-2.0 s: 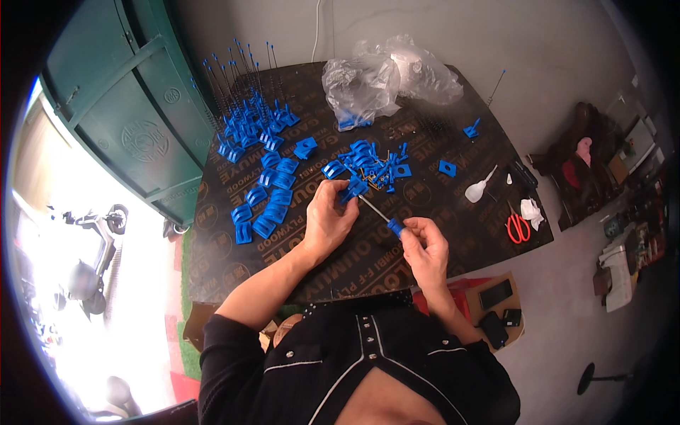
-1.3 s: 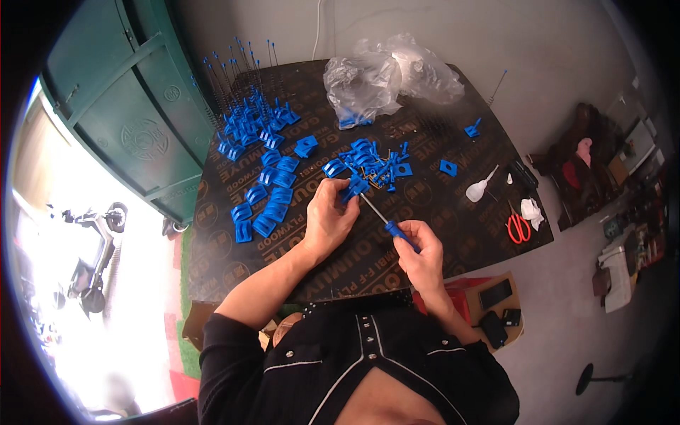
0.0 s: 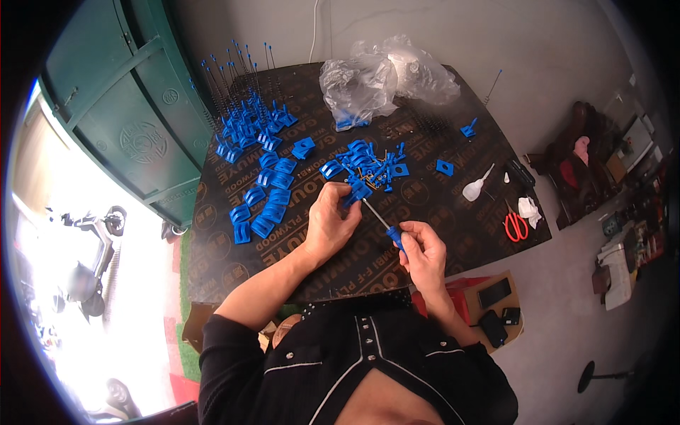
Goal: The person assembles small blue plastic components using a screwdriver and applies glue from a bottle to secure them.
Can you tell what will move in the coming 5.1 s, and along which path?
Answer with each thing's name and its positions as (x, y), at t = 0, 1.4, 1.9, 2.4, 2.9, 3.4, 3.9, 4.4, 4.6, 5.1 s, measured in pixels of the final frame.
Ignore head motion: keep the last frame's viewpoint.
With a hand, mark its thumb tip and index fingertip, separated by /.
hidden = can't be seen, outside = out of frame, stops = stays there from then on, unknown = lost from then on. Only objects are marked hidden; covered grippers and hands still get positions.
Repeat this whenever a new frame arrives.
blue plastic clamp bracket: (358, 190) (356, 192) (343, 183) (345, 184) (345, 183) (346, 183) (347, 185) (348, 185) (353, 188) (361, 194)
left hand: (357, 203)/(348, 192) (355, 203)/(347, 192) (344, 192)/(333, 184) (346, 194)/(335, 186) (345, 194)/(334, 185) (346, 195)/(335, 186) (347, 195)/(335, 187) (348, 197)/(336, 184) (353, 202)/(342, 187) (360, 209)/(347, 194)
right hand: (401, 237)/(402, 226) (395, 237)/(395, 238) (403, 247)/(393, 227) (412, 244)/(411, 230) (411, 243)/(412, 226) (416, 239)/(416, 227) (422, 237)/(417, 235) (422, 237)/(414, 237) (428, 235)/(417, 236) (424, 241)/(419, 231)

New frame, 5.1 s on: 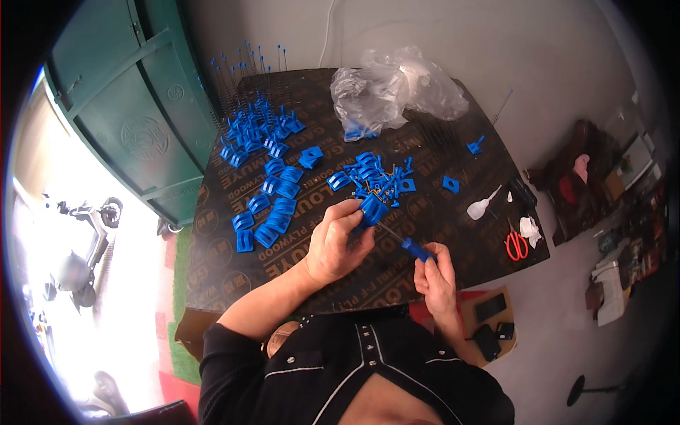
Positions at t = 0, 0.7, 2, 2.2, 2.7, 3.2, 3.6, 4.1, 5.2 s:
blue-handled screwdriver: (406, 243) (404, 242) (393, 245) (388, 242) (393, 243) (393, 246) (390, 246) (389, 244) (429, 199)
blue plastic clamp bracket: (371, 210) (363, 205) (356, 202) (354, 197) (357, 202) (357, 207) stops
left hand: (368, 225)/(358, 211) (360, 221)/(352, 204) (354, 215)/(342, 199) (350, 211)/(340, 194) (357, 218)/(356, 190) (360, 222)/(360, 190) (355, 223)/(358, 193) (353, 224)/(355, 197) (348, 193)/(356, 196)
right hand: (429, 258)/(423, 247) (432, 260)/(425, 254) (424, 268)/(409, 277) (410, 269)/(401, 273) (410, 266)/(417, 261) (409, 270)/(420, 267) (407, 269)/(414, 267) (404, 263)/(413, 269) (432, 220)/(447, 218)

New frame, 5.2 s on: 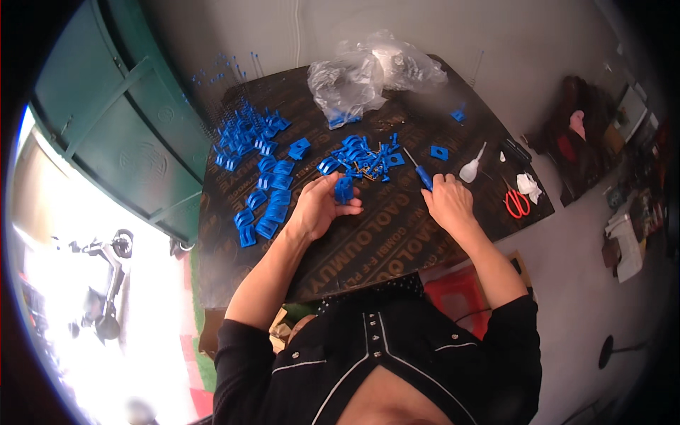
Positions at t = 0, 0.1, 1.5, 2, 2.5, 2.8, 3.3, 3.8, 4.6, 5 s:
blue plastic clamp bracket: (344, 190) (343, 189) (347, 189) (348, 188) (353, 192) (355, 195) (352, 198) (360, 200) (335, 203) (346, 198)
left hand: (336, 175)/(346, 178) (323, 167)/(347, 177) (343, 195)/(351, 178) (345, 195)/(357, 179) (347, 196)/(365, 181) (347, 198)/(370, 186) (342, 190)/(343, 180) (351, 211)/(350, 195) (337, 203)/(331, 185) (346, 193)/(343, 177)
right hand: (426, 191)/(440, 186) (421, 188)/(433, 182) (355, 201)/(355, 187) (354, 196)/(363, 197) (361, 182)/(369, 186) (362, 180)/(369, 185) (358, 185)/(365, 189) (363, 181)/(367, 187) (461, 252)/(474, 237) (569, 325)/(586, 313)

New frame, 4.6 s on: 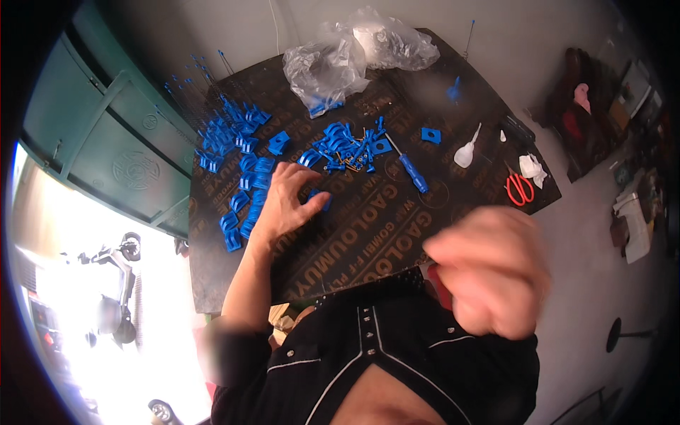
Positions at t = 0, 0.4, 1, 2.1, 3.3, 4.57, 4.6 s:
left hand: (323, 197)/(317, 178) (329, 188)/(325, 171) (386, 216)/(389, 198) (406, 223)/(404, 215) (404, 218)/(403, 216) stops
right hand: (441, 279)/(452, 271) (555, 386)/(575, 381) (593, 325)/(591, 316) (439, 100)/(443, 100) (464, 73)/(466, 76) (465, 151)/(473, 142) (465, 150)/(472, 142)

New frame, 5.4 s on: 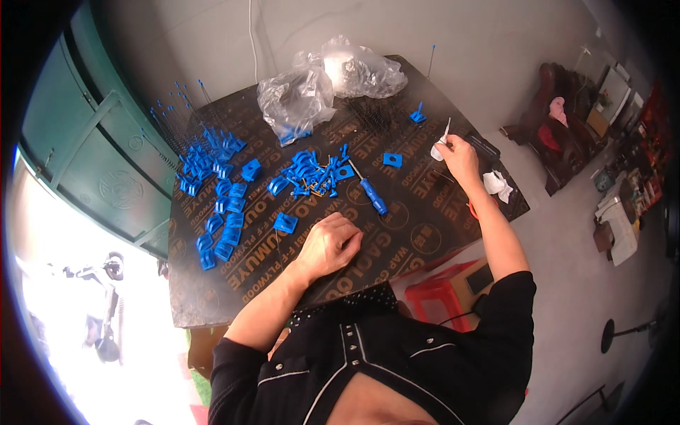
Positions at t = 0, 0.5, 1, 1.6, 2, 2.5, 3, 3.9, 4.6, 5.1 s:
thin black spring wire: hidden hidden (394, 259) (382, 248) (382, 243) (397, 223) (396, 225) (397, 225) (410, 213) (402, 212)
left hand: (359, 236)/(356, 236) (356, 228)/(357, 214) (351, 225)/(367, 224) (338, 257)/(349, 250) (332, 269)/(345, 281) (304, 255)/(311, 248) (271, 184)/(271, 181) (326, 149)/(327, 148) (336, 147)/(331, 146) (331, 145)/(326, 146)
right hand: (437, 145)/(443, 142) (443, 201)/(440, 203) (400, 254)/(400, 253) (385, 253)/(376, 254) (387, 241)/(376, 246) (399, 226)/(391, 229) (396, 231)/(387, 232) (396, 234)/(387, 234) (413, 222)/(419, 215) (403, 225)/(412, 214)

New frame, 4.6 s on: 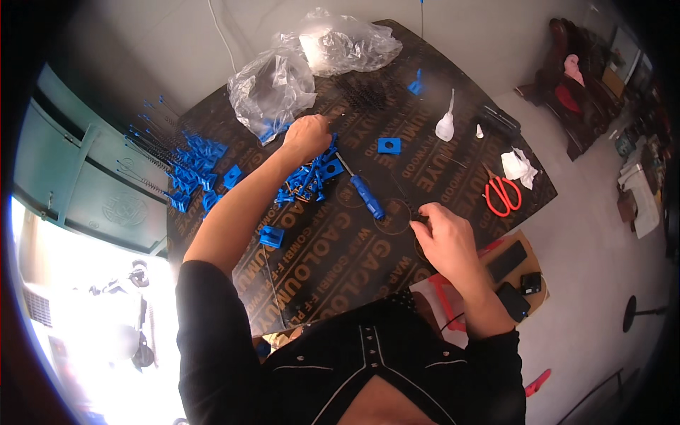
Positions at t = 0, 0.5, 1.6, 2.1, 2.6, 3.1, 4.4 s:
white glue bottle: (445, 125) (445, 125) (445, 125) (446, 119) (397, 193) (344, 274) (362, 290)
left hand: (325, 135)/(320, 134) (319, 134)/(314, 135) (317, 167)/(312, 161) (315, 266)/(311, 266) (321, 274)/(317, 269) (296, 272)/(300, 270) (289, 275)/(296, 270)
right hand: (417, 221)/(425, 212) (407, 224)/(416, 210) (448, 162)/(456, 149) (442, 125)/(447, 119) (401, 197)/(399, 187) (364, 268)/(353, 256) (381, 278)/(383, 264)

